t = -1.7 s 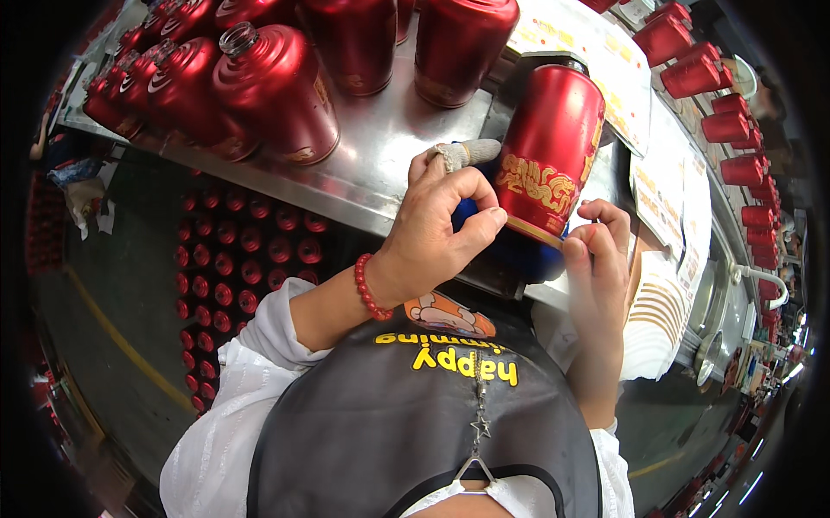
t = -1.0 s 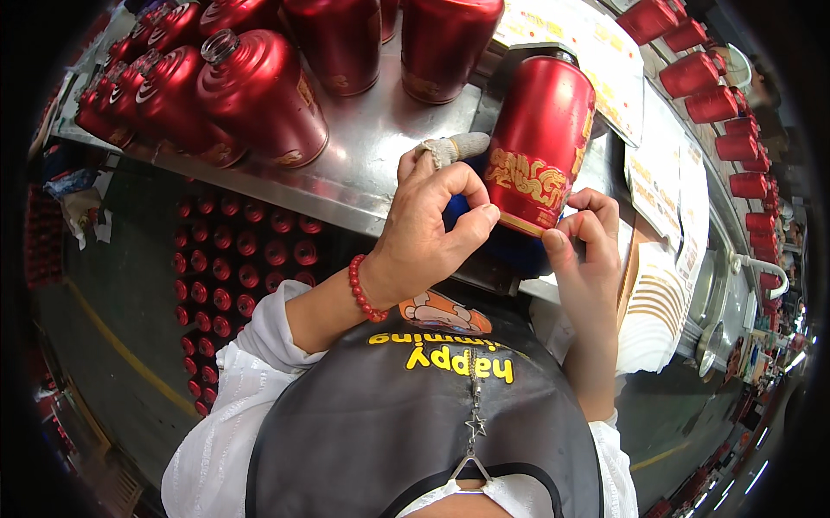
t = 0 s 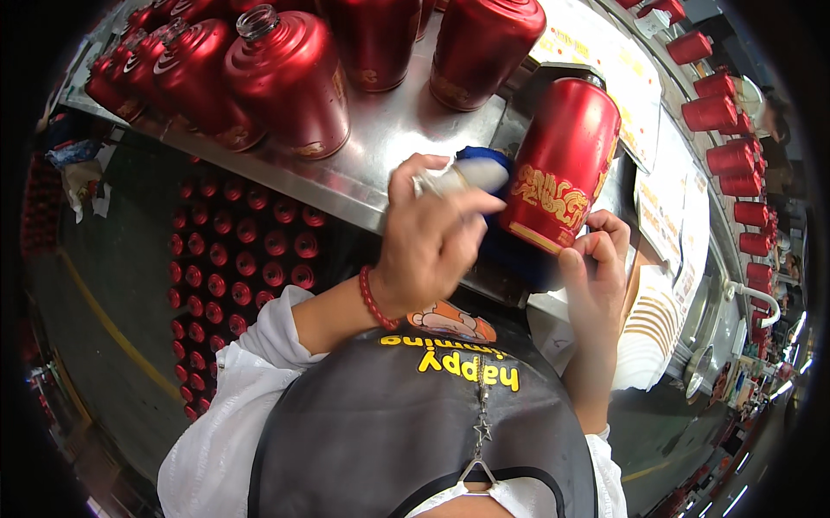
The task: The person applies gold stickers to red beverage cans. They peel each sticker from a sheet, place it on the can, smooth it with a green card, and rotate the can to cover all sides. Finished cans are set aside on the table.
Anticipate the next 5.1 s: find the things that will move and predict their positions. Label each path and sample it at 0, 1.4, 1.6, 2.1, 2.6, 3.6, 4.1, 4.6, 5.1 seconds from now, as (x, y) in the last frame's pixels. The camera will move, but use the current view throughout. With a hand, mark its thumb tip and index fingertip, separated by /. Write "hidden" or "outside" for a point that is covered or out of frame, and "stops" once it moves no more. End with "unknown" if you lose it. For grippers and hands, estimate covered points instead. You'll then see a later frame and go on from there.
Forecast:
red metallic bottle: (563, 162) (582, 162) (583, 173) (570, 162) (565, 160) stops
thin gold strip sticker: (534, 238) hidden (546, 249) (566, 262) (557, 257) (558, 257) stops
left hand: (478, 222)/(495, 205) (543, 267)/(573, 262) (529, 242)/(571, 223) (510, 262)/(527, 279) (506, 251)/(520, 272) (500, 254)/(517, 271) (503, 253)/(518, 268) stops
right hand: (557, 248)/(575, 257) (571, 276)/(575, 276) (577, 272)/(576, 278) (584, 280)/(584, 282) (581, 279)/(583, 282) (577, 270)/(581, 274) (570, 265)/(575, 270) (568, 261)/(574, 266) (564, 256)/(571, 262)

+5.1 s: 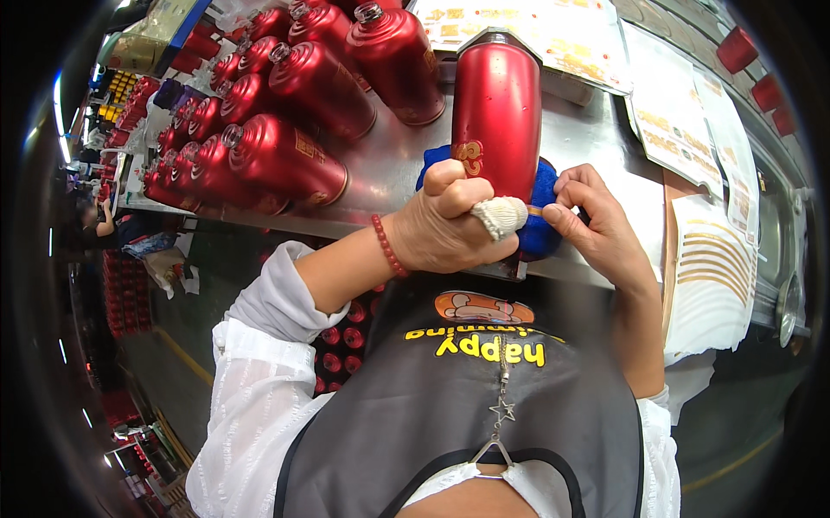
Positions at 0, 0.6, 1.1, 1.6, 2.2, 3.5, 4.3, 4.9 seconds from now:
red metallic bottle: (497, 123) (493, 120) (496, 126) (495, 124) (492, 117) (465, 150) (483, 143) (499, 128)
thin gold strip sticker: (534, 210) (517, 209) (501, 208) (468, 203) hidden (458, 245) (478, 232) (495, 214)
gold square-emblem sticker: hidden hidden hidden hidden hidden (712, 125) (749, 143) (524, 116)
left hand: (488, 232)/(499, 238) (500, 240)/(518, 241) (484, 208)/(453, 138) (504, 205)/(464, 117) (501, 235)/(531, 226) (394, 206)/(391, 171) (458, 239)/(426, 156) (510, 221)/(454, 119)
right hand: (543, 212)/(562, 217) (548, 202)/(556, 202) (547, 232)/(537, 195) (538, 249)/(518, 206) (535, 245)/(525, 204) (728, 143)/(715, 128) (752, 138)/(755, 141) (535, 90)/(546, 92)

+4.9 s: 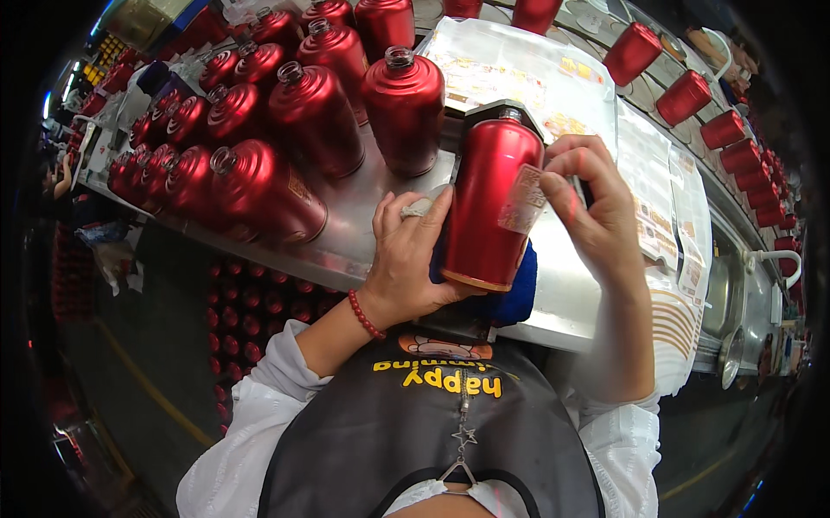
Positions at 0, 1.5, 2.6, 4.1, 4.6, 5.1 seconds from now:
gold square-emblem sticker: (523, 199) (505, 193) (501, 194) (500, 194) (503, 194) (503, 180)
left hand: (486, 287)/(453, 185) (495, 191)/(459, 136) (488, 186)/(459, 132) (492, 166)/(477, 133) (491, 185)/(467, 132) (470, 297)/(442, 166)
right hand: (540, 180)/(549, 182) (507, 227)/(512, 176) (509, 230)/(516, 182) (509, 233)/(515, 183) (526, 221)/(537, 167) (505, 209)/(503, 186)

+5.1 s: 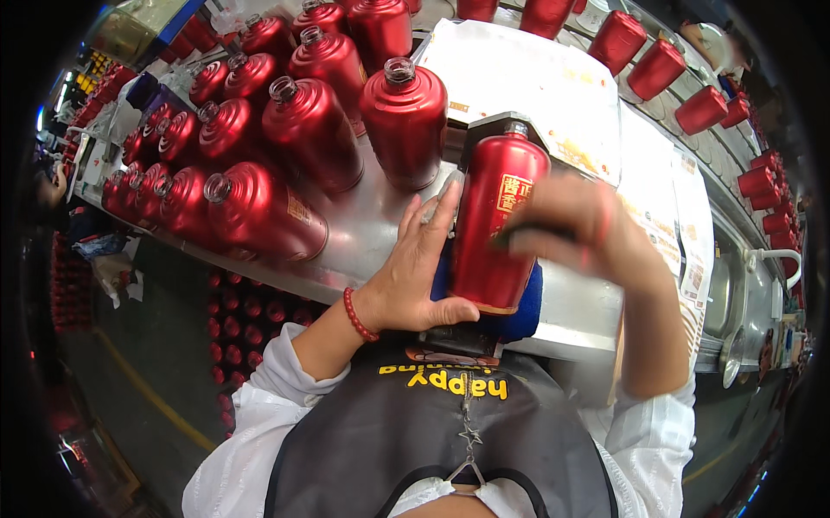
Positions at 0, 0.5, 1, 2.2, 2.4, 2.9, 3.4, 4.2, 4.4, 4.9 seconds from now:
red metallic bottle: (499, 220) (504, 220) (499, 224) (438, 255) (360, 220) (354, 196) stops
red metallic bottle: hidden hidden hidden hidden hidden (631, 20) (508, 3) (670, 94) (575, 226) (497, 215)
gold square-emblem sticker: (514, 198) (516, 204) (510, 216) (456, 268) hidden hidden hidden hidden hidden hidden
dark green smoothing card: (529, 236) (568, 241) (531, 177) (506, 209) (502, 214) (502, 214) (502, 214) hidden hidden hidden
left hand: (481, 319)/(451, 184) (485, 305)/(521, 229) (456, 247)/(466, 181) (401, 142)/(425, 128) (342, 161)/(326, 134) (357, 171)/(325, 156) (470, 295)/(479, 272) (500, 265)/(489, 202) (513, 236)/(512, 148) (496, 156)/(516, 167)
right hand: (518, 232)/(516, 209) (556, 237)/(560, 226) (519, 205)/(523, 187) (511, 298)/(535, 272) (546, 269)/(546, 237) (585, 16)/(572, 1) outside (731, 53)/(718, 43) (660, 111)/(628, 94) (548, 171)/(535, 158)

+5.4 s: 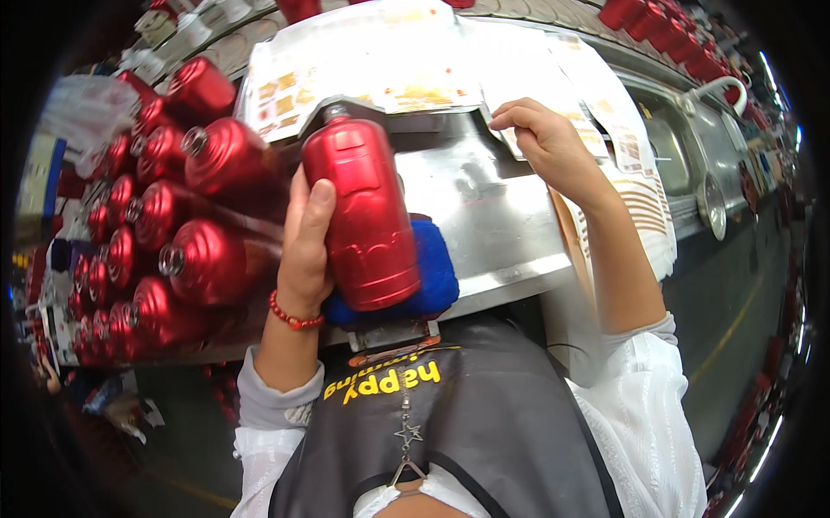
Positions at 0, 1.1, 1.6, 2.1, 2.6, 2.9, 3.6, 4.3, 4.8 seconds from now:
gold large-character sticker: hidden (433, 17) (440, 13) (415, 48) (377, 116) (372, 197) stops
left hand: (325, 178)/(348, 151) (333, 188)/(345, 146) (336, 190)/(345, 147) (318, 178)/(338, 145) (307, 177)/(330, 146) (352, 209)/(316, 154) (346, 202)/(314, 154) (358, 212)/(317, 157) (362, 216)/(318, 160)
right hand: (521, 128)/(499, 124) outside/(460, 1) outside (403, 29)/(416, 27) (405, 71)/(412, 67) (367, 151)/(382, 143) (364, 145)/(379, 135) stops

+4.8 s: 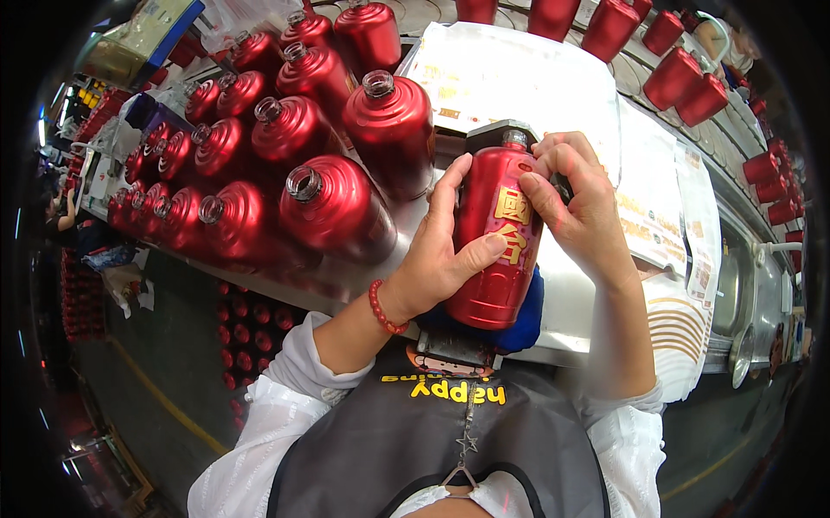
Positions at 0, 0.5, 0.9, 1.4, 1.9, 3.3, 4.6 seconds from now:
gold large-character sticker: (511, 221) (512, 220) (511, 221) (510, 221) (512, 218) (494, 225) (510, 230)
left hand: (501, 239)/(469, 165) (495, 204)/(470, 154) (501, 207)/(474, 157) (500, 199)/(477, 153) (494, 208)/(471, 150) (499, 173)/(483, 145) (514, 168)/(500, 148)
right hand: (523, 178)/(544, 179) (536, 170)/(543, 173) (536, 215)/(552, 180) (523, 232)/(551, 176) (538, 235)/(549, 182) (498, 256)/(540, 180) (522, 232)/(550, 175)

